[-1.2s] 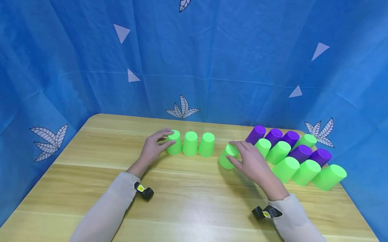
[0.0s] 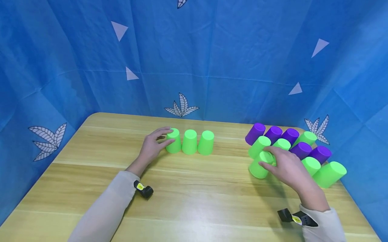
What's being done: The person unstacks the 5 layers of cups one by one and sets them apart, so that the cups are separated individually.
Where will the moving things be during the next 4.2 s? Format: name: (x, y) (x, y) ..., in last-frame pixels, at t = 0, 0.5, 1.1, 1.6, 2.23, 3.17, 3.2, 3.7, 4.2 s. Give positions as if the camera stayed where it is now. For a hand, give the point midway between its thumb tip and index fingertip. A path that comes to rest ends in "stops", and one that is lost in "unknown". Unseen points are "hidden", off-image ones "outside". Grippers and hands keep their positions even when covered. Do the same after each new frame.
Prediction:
green plastic cup: (206, 143) (206, 143) (206, 143) (206, 143) (206, 143) (214, 139) (215, 138) (229, 133) (236, 132)
right hand: (261, 155) (266, 155) (265, 153) (239, 148) (208, 135) (213, 131) (214, 130) (229, 124) (238, 123)

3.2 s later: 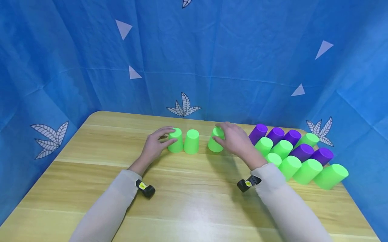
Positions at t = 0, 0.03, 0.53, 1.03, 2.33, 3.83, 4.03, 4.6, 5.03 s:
green plastic cup: (216, 140) (218, 138) (231, 133) (239, 133) (241, 131) stops
green plastic cup: (192, 142) (192, 142) (192, 142) (192, 142) (192, 142) (235, 143) (238, 144) (241, 146) (244, 146)
right hand: (216, 131) (217, 130) (231, 124) (241, 124) (194, 130) (236, 134) (239, 135) (245, 136) (247, 136)

